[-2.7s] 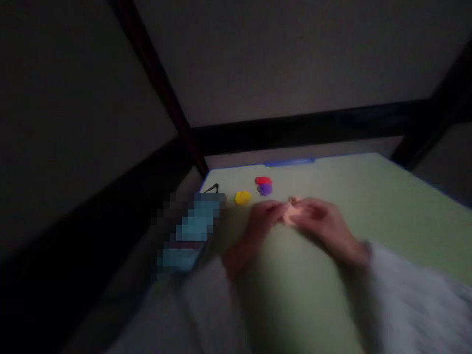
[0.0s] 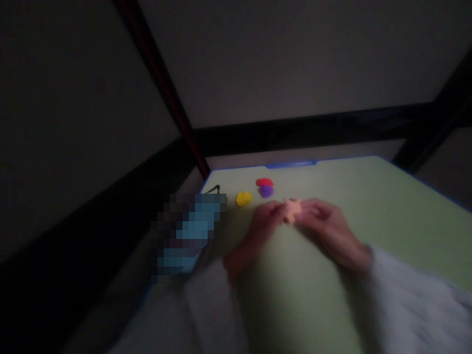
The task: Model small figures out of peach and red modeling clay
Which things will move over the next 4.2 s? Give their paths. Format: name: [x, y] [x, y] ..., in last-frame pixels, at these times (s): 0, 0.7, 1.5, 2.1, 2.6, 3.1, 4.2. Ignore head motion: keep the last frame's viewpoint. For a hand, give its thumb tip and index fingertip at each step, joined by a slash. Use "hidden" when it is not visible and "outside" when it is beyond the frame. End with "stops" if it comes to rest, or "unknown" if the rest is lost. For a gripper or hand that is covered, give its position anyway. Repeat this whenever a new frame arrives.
left hand: [287, 206]/[288, 217] [289, 209]/[286, 219] [285, 214]/[282, 225] [283, 208]/[280, 223] [278, 204]/[279, 221] [285, 208]/[281, 223] [286, 209]/[282, 223]

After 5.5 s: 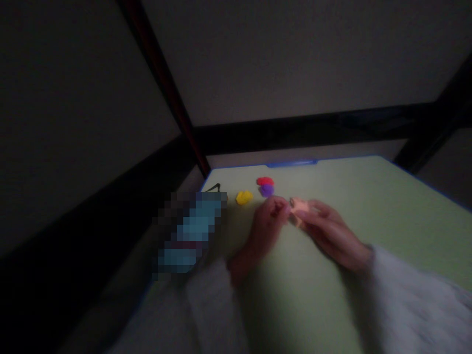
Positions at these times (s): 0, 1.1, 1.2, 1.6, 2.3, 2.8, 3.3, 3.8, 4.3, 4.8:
left hand: [289, 209]/[288, 211] [292, 212]/[292, 213] [284, 204]/[284, 215] [289, 208]/[286, 223] [288, 207]/[285, 222] [285, 205]/[283, 222] [288, 207]/[284, 222] [281, 202]/[284, 204] [289, 213]/[289, 215] [294, 216]/[293, 216]

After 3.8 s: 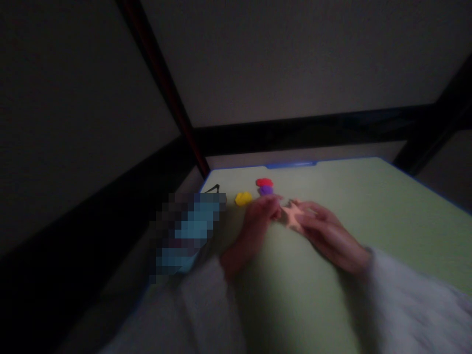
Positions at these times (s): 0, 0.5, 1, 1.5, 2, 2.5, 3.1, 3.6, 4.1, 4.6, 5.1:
left hand: [280, 203]/[283, 205] [288, 214]/[288, 217] [293, 217]/[292, 218] [290, 215]/[290, 210] [292, 221]/[291, 217] [294, 221]/[294, 221] [288, 210]/[281, 220] [279, 204]/[277, 219] [280, 205]/[279, 222] [276, 204]/[279, 205] [282, 207]/[288, 206]
right hand: [296, 218]/[299, 210] [296, 222]/[298, 212] [296, 222]/[297, 208] [296, 219]/[301, 205] [296, 223]/[298, 206] [297, 224]/[298, 206] [293, 221]/[298, 205] [293, 221]/[297, 206] [292, 221]/[298, 207] [295, 215]/[304, 201] [294, 215]/[304, 201]

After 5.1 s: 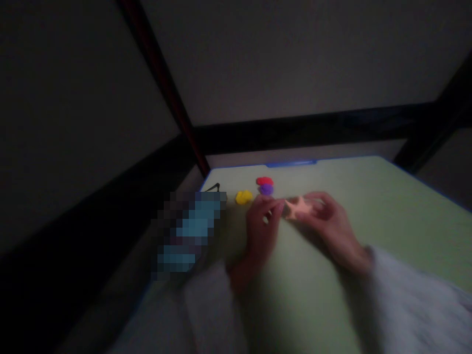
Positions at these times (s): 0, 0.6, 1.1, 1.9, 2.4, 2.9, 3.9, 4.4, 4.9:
peach clay star figure: [299, 208] [297, 210] [297, 210] [296, 212] [296, 214] [295, 214] [293, 224] [296, 211] [294, 215]
left hand: [283, 205]/[289, 205] [286, 207]/[286, 213] [286, 205]/[283, 217] [290, 211]/[292, 204] [293, 217]/[294, 213] [284, 199]/[287, 208] [294, 218]/[294, 214] [281, 203]/[280, 218] [284, 204]/[281, 218]
right hand: [295, 213]/[305, 199] [293, 216]/[303, 202] [295, 214]/[303, 200] [298, 215]/[301, 199] [297, 219]/[299, 201] [296, 222]/[299, 200] [296, 224]/[295, 199] [298, 215]/[302, 196] [295, 217]/[297, 200]

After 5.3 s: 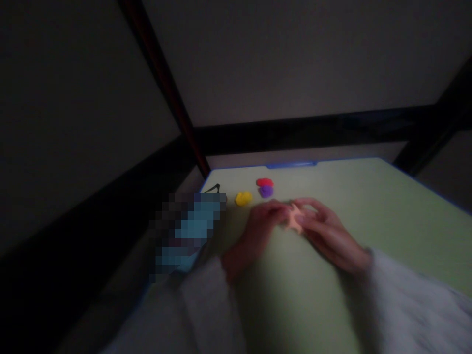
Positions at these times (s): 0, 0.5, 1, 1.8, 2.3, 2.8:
left hand: [288, 213]/[290, 214] [287, 208]/[287, 210] [286, 212]/[287, 215] [282, 203]/[282, 200] [286, 209]/[285, 215] [289, 212]/[290, 216]
right hand: [296, 217]/[296, 203] [297, 214]/[303, 201] [296, 211]/[298, 217] [292, 216]/[293, 219] [296, 213]/[296, 217] [298, 212]/[301, 219]

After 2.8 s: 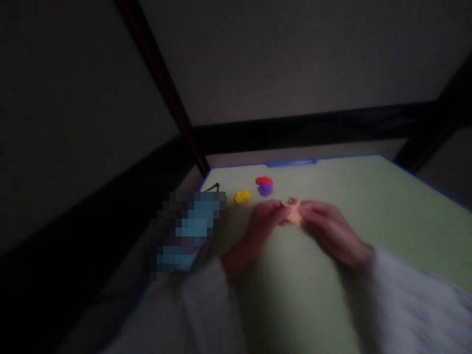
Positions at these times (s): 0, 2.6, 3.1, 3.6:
left hand: [289, 210]/[290, 214] [296, 227]/[298, 229] [296, 223]/[292, 225] [294, 221]/[293, 228]

